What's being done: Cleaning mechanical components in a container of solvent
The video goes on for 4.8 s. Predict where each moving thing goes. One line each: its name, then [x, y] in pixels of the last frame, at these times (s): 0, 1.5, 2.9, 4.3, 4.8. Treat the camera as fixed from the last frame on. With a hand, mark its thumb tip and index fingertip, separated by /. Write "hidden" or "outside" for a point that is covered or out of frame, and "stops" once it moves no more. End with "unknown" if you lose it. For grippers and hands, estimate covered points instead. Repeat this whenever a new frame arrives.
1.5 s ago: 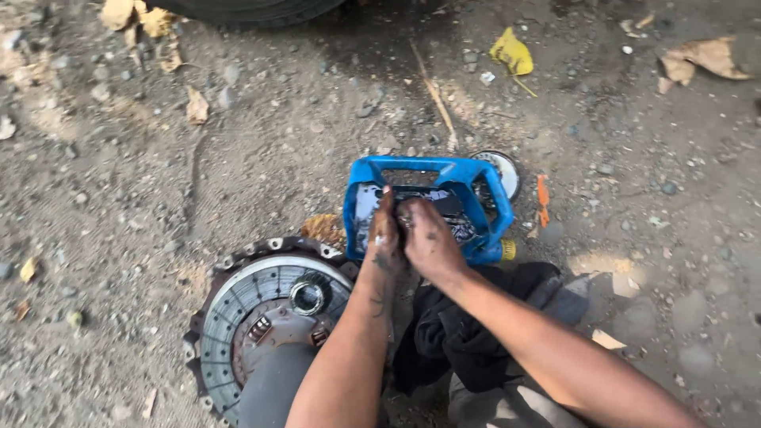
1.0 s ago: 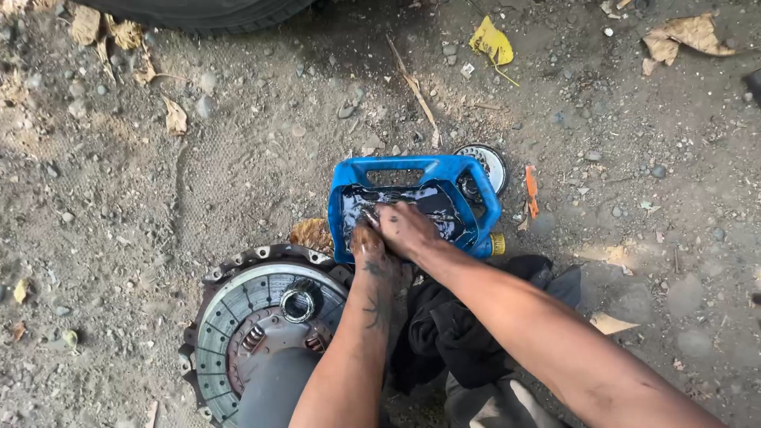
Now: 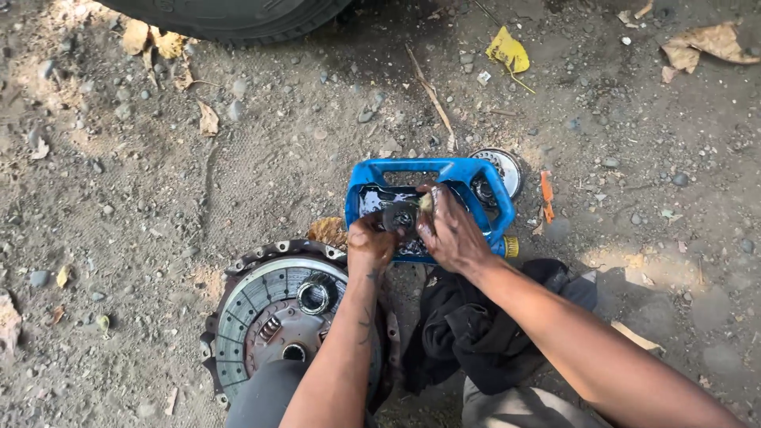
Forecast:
flat metal washer: [398, 219] [379, 205] [383, 211] [414, 216] [428, 214]
small yellowish sponge: [426, 203] [592, 221] hidden [501, 107] hidden
round metal housing with perforated hub: [495, 176] [563, 198] [591, 243] stops
cardboard sheet: hidden outside hidden [621, 102] [604, 117]
L-shaped socket wrench: hidden outside hidden [629, 109] [580, 151]
left hand: [398, 229]/[391, 219] [383, 216]/[372, 214] [400, 221]/[395, 219] [411, 229]/[404, 223] [423, 226]/[416, 220]
right hand: [425, 212]/[420, 188] [600, 207]/[607, 195] unknown

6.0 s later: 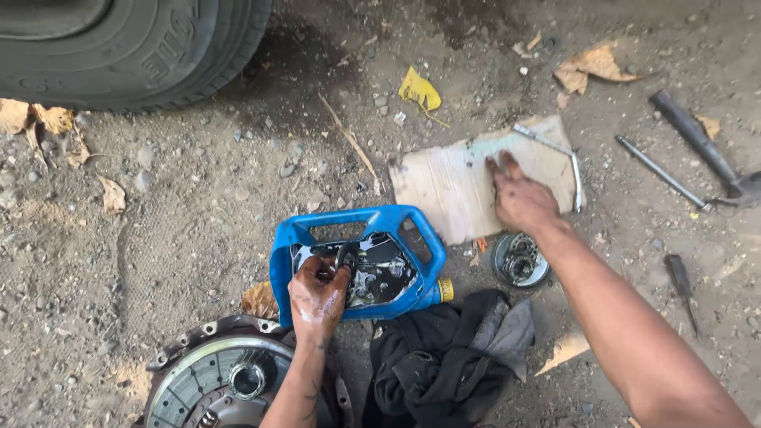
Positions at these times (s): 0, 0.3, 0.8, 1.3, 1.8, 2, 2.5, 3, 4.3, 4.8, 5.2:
flat metal washer: [346, 258] [356, 263] [452, 215] [433, 189] stops
small yellowish sponge: hidden hidden [537, 278] [482, 250] [363, 281] [322, 291] [323, 268] [302, 273] hidden hidden [327, 271]
dark metal bearing: [520, 266] [520, 266] [518, 277] [447, 254] [276, 298] [270, 301] [270, 293] hidden [311, 286] [306, 269] [308, 288]
left hand: [344, 270]/[339, 271] [352, 277]/[349, 276] [445, 213]/[445, 199] [422, 226]/[422, 226] [274, 278]/[291, 275] [268, 274]/[287, 275] [265, 273]/[288, 270] [298, 260]/[318, 254] [298, 255]/[321, 261] [296, 254]/[306, 246] [310, 262]/[321, 253]
right hand: [509, 192]/[495, 156] [539, 210]/[534, 194] [517, 278]/[530, 266] [467, 260]/[471, 241] [359, 287]/[348, 261] [338, 301]/[330, 283] [326, 294]/[318, 267] [315, 283]/[307, 272] [333, 274]/[333, 260] [362, 284]/[349, 267] [326, 271]/[320, 264]

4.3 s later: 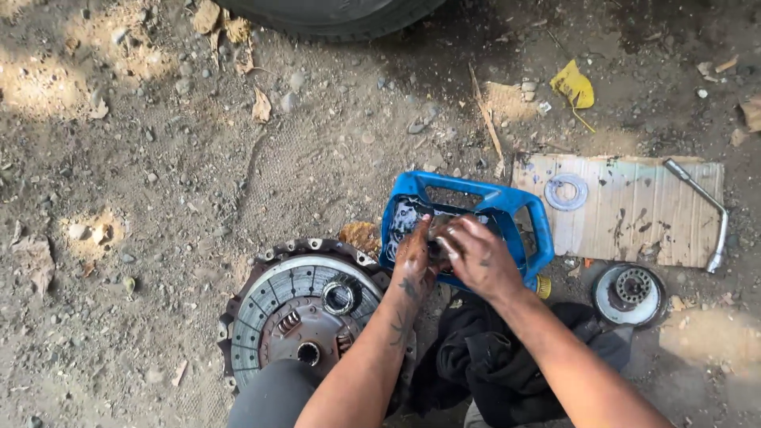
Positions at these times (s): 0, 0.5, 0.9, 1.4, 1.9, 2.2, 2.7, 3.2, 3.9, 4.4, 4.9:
small yellowish sponge: hidden hidden [449, 237] [454, 247] [466, 244] [477, 247] [464, 246] [460, 240] [453, 230] hidden hidden
dark metal bearing: [436, 245] [431, 228] [434, 245] [439, 243] [442, 247] [432, 235] [433, 232] [420, 227] [440, 248] stops
left hand: [421, 214]/[436, 227] [415, 214]/[423, 209] [428, 225]/[439, 220] [440, 214]/[434, 211] [440, 205]/[451, 218] [430, 209]/[435, 210] [420, 210]/[421, 209] [406, 213]/[420, 204] [429, 219]/[443, 232] [432, 216]/[443, 228] [432, 228]/[436, 234]
right hand: [451, 242]/[452, 229] [461, 261]/[452, 242] [450, 237]/[444, 228] [451, 258]/[445, 246] [445, 250]/[448, 232] [448, 255]/[451, 240] [451, 251]/[454, 236] [468, 265]/[447, 248] [446, 234]/[446, 229] [457, 241]/[455, 235] [459, 271]/[459, 263]

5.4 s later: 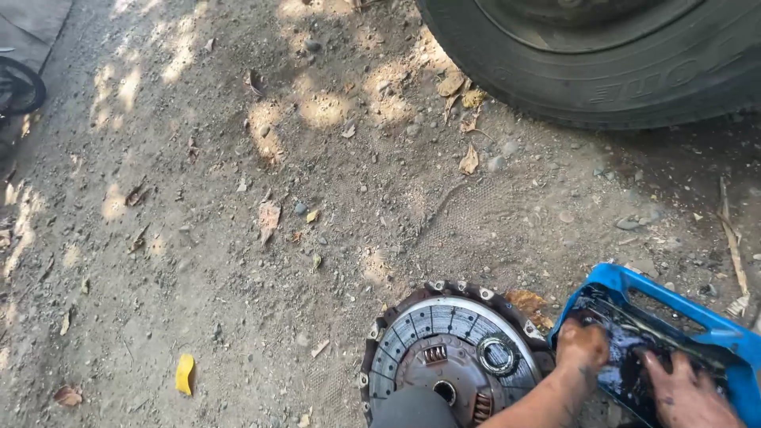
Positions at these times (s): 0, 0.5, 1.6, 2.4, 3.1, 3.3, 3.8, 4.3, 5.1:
small yellowish sponge: hidden hidden [676, 352] [677, 370] [653, 369] [648, 369] [659, 369] [673, 368] [661, 366]
dark metal bearing: [604, 357] [623, 364] [646, 353] [621, 338] [609, 339] [598, 332] [625, 343] [622, 344] [595, 320]
left hand: [595, 338]/[594, 330] [624, 323]/[617, 341] [633, 304]/[636, 349] [605, 291]/[615, 338] [619, 302]/[611, 316] [604, 303]/[601, 317] [625, 310]/[631, 319] [617, 312]/[611, 303] [585, 291]/[599, 309]
right hand: [659, 391]/[646, 355] [663, 362]/[658, 339] [665, 346]/[664, 336] [654, 363]/[651, 351] [638, 395]/[624, 365] [644, 382]/[635, 353] [635, 356]/[631, 345] [654, 355]/[651, 346] [649, 401]/[627, 361]

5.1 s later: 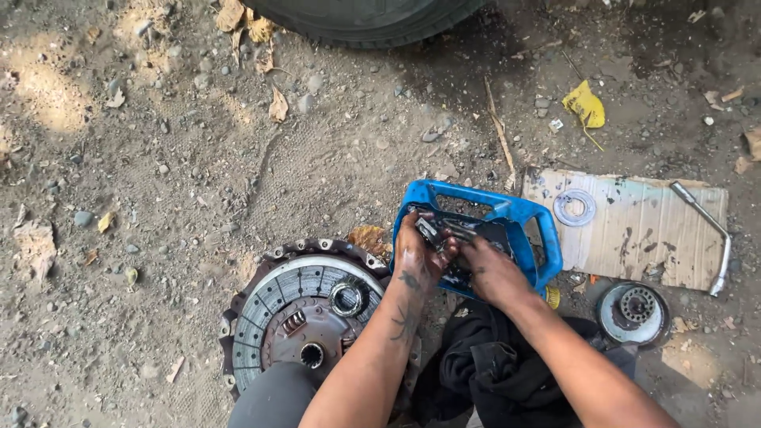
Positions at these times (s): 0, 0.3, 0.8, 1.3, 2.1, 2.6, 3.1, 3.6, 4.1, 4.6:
small yellowish sponge: [472, 250] [470, 251] [473, 222] [473, 251] [468, 247] [463, 254] [458, 260] [462, 255] [466, 251] [477, 246]
dark metal bearing: [429, 231] [439, 233] [456, 245] [448, 255] [452, 242] [434, 239] [443, 233] [448, 247] [450, 251] [441, 244]
left hand: [414, 209]/[430, 220] [434, 209]/[435, 216] [437, 236]/[434, 225] [428, 217]/[438, 231] [440, 222]/[434, 226] [429, 216]/[433, 227] [433, 221]/[452, 215] [447, 219]/[451, 229] [442, 209]/[455, 237] [434, 218]/[439, 233]
right hand: [482, 277]/[461, 253] [466, 258]/[458, 238] [465, 231]/[466, 217] [476, 271]/[467, 242] [460, 250]/[460, 238] [471, 277]/[460, 253] [459, 266]/[451, 253] [458, 262]/[452, 251] [462, 249]/[461, 236] [476, 251]/[473, 231]

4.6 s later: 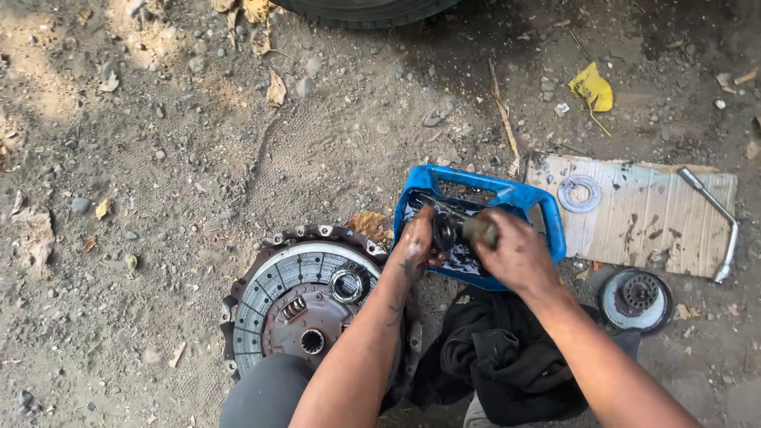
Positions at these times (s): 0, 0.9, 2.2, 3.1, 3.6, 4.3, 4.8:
small yellowish sponge: [479, 232] hidden [483, 251] [443, 228] [466, 227] [472, 256] hidden
dark metal bearing: [442, 231] [448, 228] [435, 223] [441, 239] [451, 240] [424, 222] [431, 228]
left hand: [435, 204]/[440, 219] [444, 203]/[450, 224] [426, 194]/[442, 199] [435, 205]/[451, 211] [443, 216]/[453, 215] [419, 203]/[431, 206] [422, 211]/[431, 216]
right hand: [478, 237]/[475, 216] [472, 246]/[463, 238] [492, 263]/[481, 246] [455, 239]/[443, 219] [460, 234]/[456, 213] [465, 271]/[460, 258] [454, 246]/[457, 236]

